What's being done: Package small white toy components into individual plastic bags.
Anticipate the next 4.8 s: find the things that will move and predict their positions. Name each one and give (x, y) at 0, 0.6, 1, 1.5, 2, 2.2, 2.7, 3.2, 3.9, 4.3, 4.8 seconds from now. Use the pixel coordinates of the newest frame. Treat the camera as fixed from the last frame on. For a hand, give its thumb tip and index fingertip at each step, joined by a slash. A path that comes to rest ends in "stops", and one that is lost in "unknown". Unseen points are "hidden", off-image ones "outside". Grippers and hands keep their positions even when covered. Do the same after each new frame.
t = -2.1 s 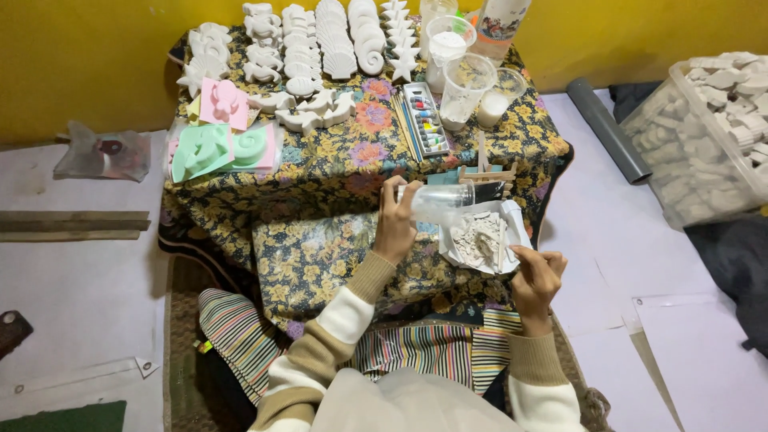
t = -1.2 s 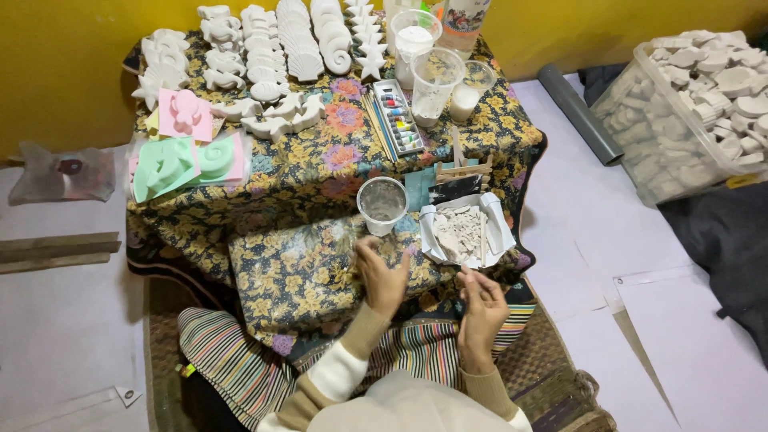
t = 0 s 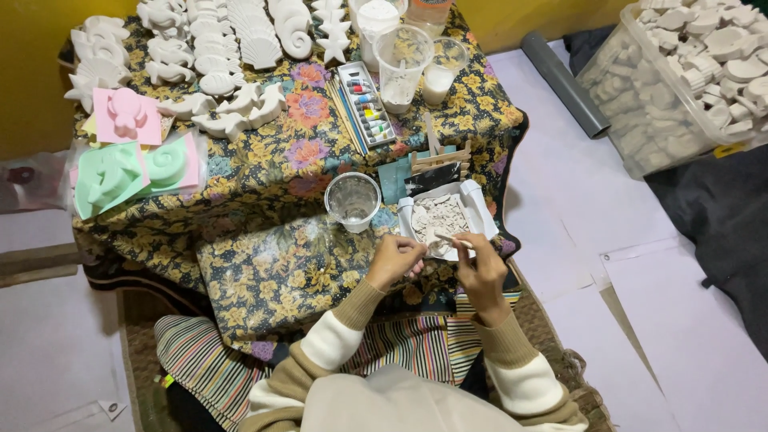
clear plastic spoon: (449, 240) (459, 234) (470, 217) (435, 248) (462, 233) (449, 244) (438, 240) (447, 236) (475, 233) (459, 246) (446, 249)
flat wooden stick: (433, 244) (434, 244) (433, 228) (426, 241) (430, 238) (432, 238) (429, 237) (429, 235) (433, 232) (430, 237) (423, 241)
left hand: (426, 248)/(425, 255) (427, 252)/(428, 257) (425, 244)/(427, 246) (430, 253)/(425, 254) (431, 252)/(426, 255) (431, 254)/(426, 256) (431, 255)/(426, 257) (429, 252)/(425, 254) (427, 250)/(420, 249) (425, 248)/(417, 238) (421, 261)/(415, 262)
right hand: (453, 239)/(452, 238) (467, 238)/(468, 238) (490, 219)/(488, 221) (440, 259)/(437, 257) (474, 237)/(474, 237) (452, 250)/(451, 250) (445, 250)/(439, 247) (457, 247)/(452, 246) (491, 237)/(488, 236) (471, 253)/(470, 254) (457, 252)/(454, 253)

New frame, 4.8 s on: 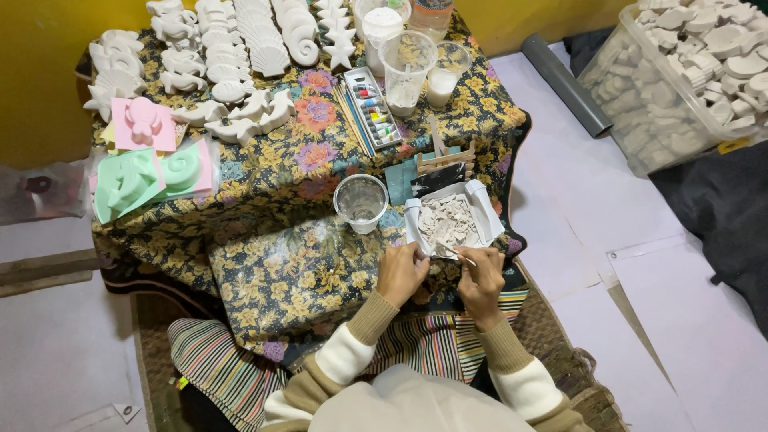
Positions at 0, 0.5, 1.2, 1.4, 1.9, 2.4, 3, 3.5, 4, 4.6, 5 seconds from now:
clear plastic spoon: (451, 250) (454, 247) (460, 243) (457, 232) (480, 228) (464, 240) (455, 237) (466, 239) (469, 227) (428, 227) (480, 220)
flat wooden stick: (428, 242) (433, 241) (439, 238) (435, 242) (441, 242) (442, 260) (436, 257) (437, 255) (429, 246) (428, 239) (428, 239)
left hand: (426, 262)/(421, 263) (433, 262)/(428, 264) (432, 258)/(429, 259) (431, 260)/(427, 261) (426, 254)/(427, 254) (431, 261)/(432, 264) (426, 255)/(428, 259) (425, 248)/(430, 252) (421, 255)/(425, 253) (425, 254)/(429, 252) (383, 228)/(346, 199)
right hand: (463, 252)/(459, 253) (463, 251)/(460, 251) (468, 248)/(467, 248) (466, 235)/(463, 237) (498, 235)/(496, 235) (475, 245)/(475, 243) (469, 245)/(466, 242) (473, 246)/(471, 244) (480, 233)/(479, 230) (432, 254)/(419, 247) (480, 216)/(487, 214)

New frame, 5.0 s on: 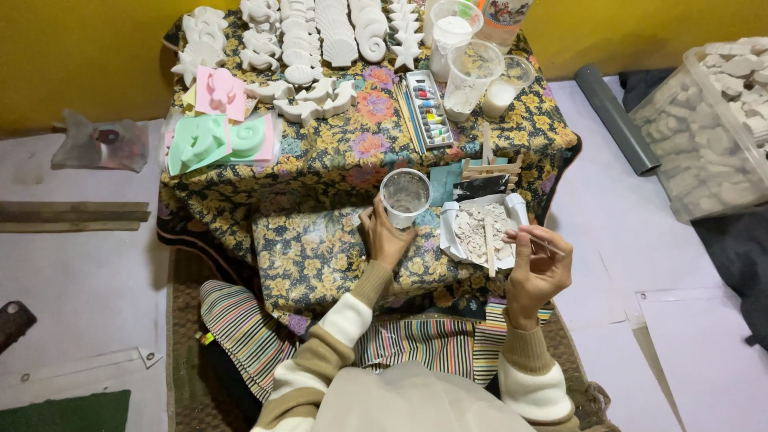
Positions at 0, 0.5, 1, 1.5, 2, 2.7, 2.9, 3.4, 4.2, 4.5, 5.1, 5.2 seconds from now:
clear plastic cup: (404, 197) (413, 240) (416, 244) (407, 244) (415, 243) (420, 237) (421, 236) (428, 233) (433, 236) (433, 234) (429, 226) (434, 222)
clear plastic spoon: (523, 236) (425, 243) (422, 247) (410, 248) (418, 245) (426, 237) (426, 238) (434, 232) (430, 235) (433, 230) (433, 233) (439, 231)
left hand: (415, 233)/(385, 198) (431, 237)/(397, 209) (427, 218)/(407, 206) (431, 227)/(397, 204) (428, 219)/(404, 202) (430, 210)/(415, 192) (433, 214)/(417, 190) (430, 208)/(425, 192) (428, 226)/(437, 200) (431, 226)/(432, 196) (426, 216)/(422, 189) (424, 213)/(424, 187)
right hand: (524, 233)/(532, 232) (439, 264)/(433, 264) (434, 255)/(431, 257) (427, 255)/(418, 255) (449, 251)/(430, 250) (467, 251)/(440, 245) (464, 249)/(439, 243) (471, 239)/(445, 239) (446, 239)/(438, 243) (456, 237)/(438, 240) (450, 239)/(443, 241) (454, 236)/(450, 235)

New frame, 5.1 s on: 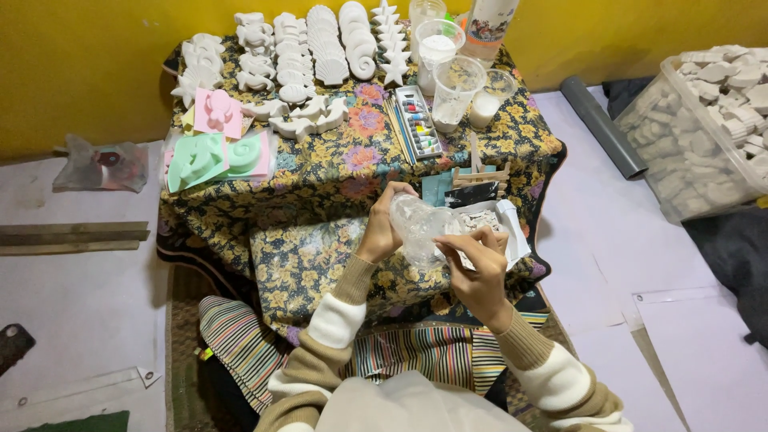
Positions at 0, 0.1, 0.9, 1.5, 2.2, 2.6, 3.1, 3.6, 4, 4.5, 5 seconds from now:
clear plastic cup: (422, 229) (427, 225) (443, 216) (426, 218) (436, 243) (437, 245) (436, 239) (437, 234) (441, 236) (445, 232) (425, 218)
clear plastic spoon: (426, 235) (432, 234) (497, 233) (495, 251) (495, 250) (514, 260) (447, 242) (446, 251) (459, 249) (466, 249) (521, 238)
left hand: (420, 221)/(415, 195) (418, 219)/(417, 193) (405, 223)/(421, 199) (408, 231)/(408, 210) (428, 230)/(424, 214) (411, 230)/(419, 210) (427, 238)/(429, 211) (429, 228)/(425, 205) (429, 227)/(421, 198) (420, 222)/(424, 202) (394, 227)/(406, 199)
right hand: (442, 241)/(436, 242) (446, 238)/(442, 237) (521, 234)/(519, 231) (508, 267)/(505, 265) (510, 272)/(503, 267) (539, 292)/(525, 282) (482, 265)/(463, 261) (472, 271)/(458, 266) (475, 264)/(477, 256) (490, 259)/(485, 250) (541, 258)/(548, 253)

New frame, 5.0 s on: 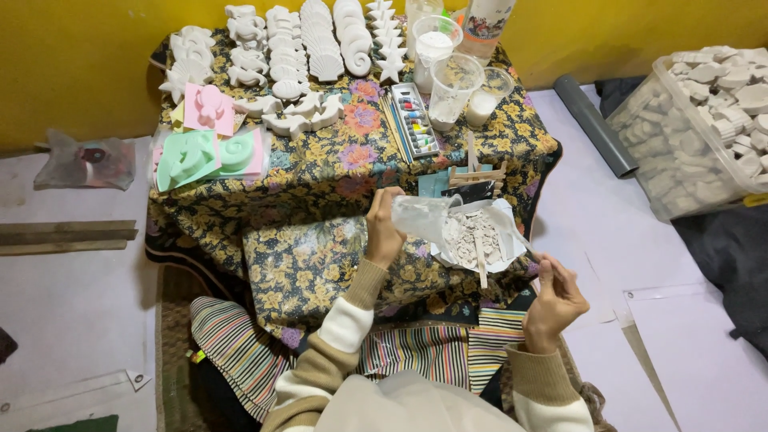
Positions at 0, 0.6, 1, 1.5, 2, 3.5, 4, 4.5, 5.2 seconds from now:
clear plastic cup: (424, 217) (431, 232) (429, 237) (419, 238) (418, 241) (432, 214) (430, 218) (436, 223) (441, 229)
clear plastic spoon: (520, 238) (518, 244) (443, 256) (423, 243) (422, 245) (490, 243) (513, 247) (481, 239) (460, 245)
left hand: (392, 226)/(405, 197) (434, 226)/(420, 197) (437, 228)/(421, 200) (432, 225)/(418, 201) (433, 230)/(420, 203) (421, 231)/(419, 210) (417, 230)/(416, 208) (412, 238)/(422, 208) (416, 234)/(422, 203)
right hand: (540, 258)/(547, 252) (534, 264)/(535, 264) (477, 270)/(453, 264) (442, 252)/(430, 252) (435, 248)/(428, 247) (501, 266)/(495, 260) (523, 266)/(524, 263) (513, 253)/(495, 256) (483, 248)/(478, 244)

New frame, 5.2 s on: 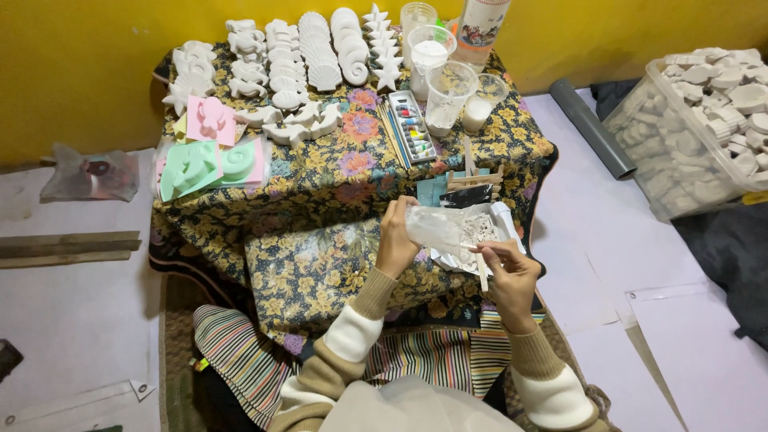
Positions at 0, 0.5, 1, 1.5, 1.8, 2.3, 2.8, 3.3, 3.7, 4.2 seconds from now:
clear plastic cup: (439, 230) (440, 228) (431, 208) (393, 225) (390, 224) (385, 222) (388, 228) stops
clear plastic spoon: (458, 245) (495, 246) (493, 242) (519, 230) (513, 237) (502, 236) (477, 242) (472, 258) (479, 255) (473, 254)
flat wooden stick: (482, 272) (482, 272) (482, 272) (482, 272) (482, 272) (482, 272) (482, 272) (482, 272) (462, 251) (458, 250)
left hand: (415, 236)/(420, 205) (414, 236)/(419, 209) (434, 249)/(418, 222) (432, 256)/(418, 248) (431, 257)/(410, 242) (395, 254)/(371, 222) (467, 276)/(477, 270) (461, 265)/(468, 270) (456, 268)/(463, 276) (457, 270)/(465, 276)
right hand: (481, 248)/(476, 244) (520, 244)/(516, 241) (500, 263)/(497, 256) (538, 260)/(541, 256) (528, 256)/(531, 254) (524, 251)/(525, 249) (478, 280)/(485, 275) (470, 293)/(481, 274) (488, 273)/(488, 271) (477, 273)/(478, 271)

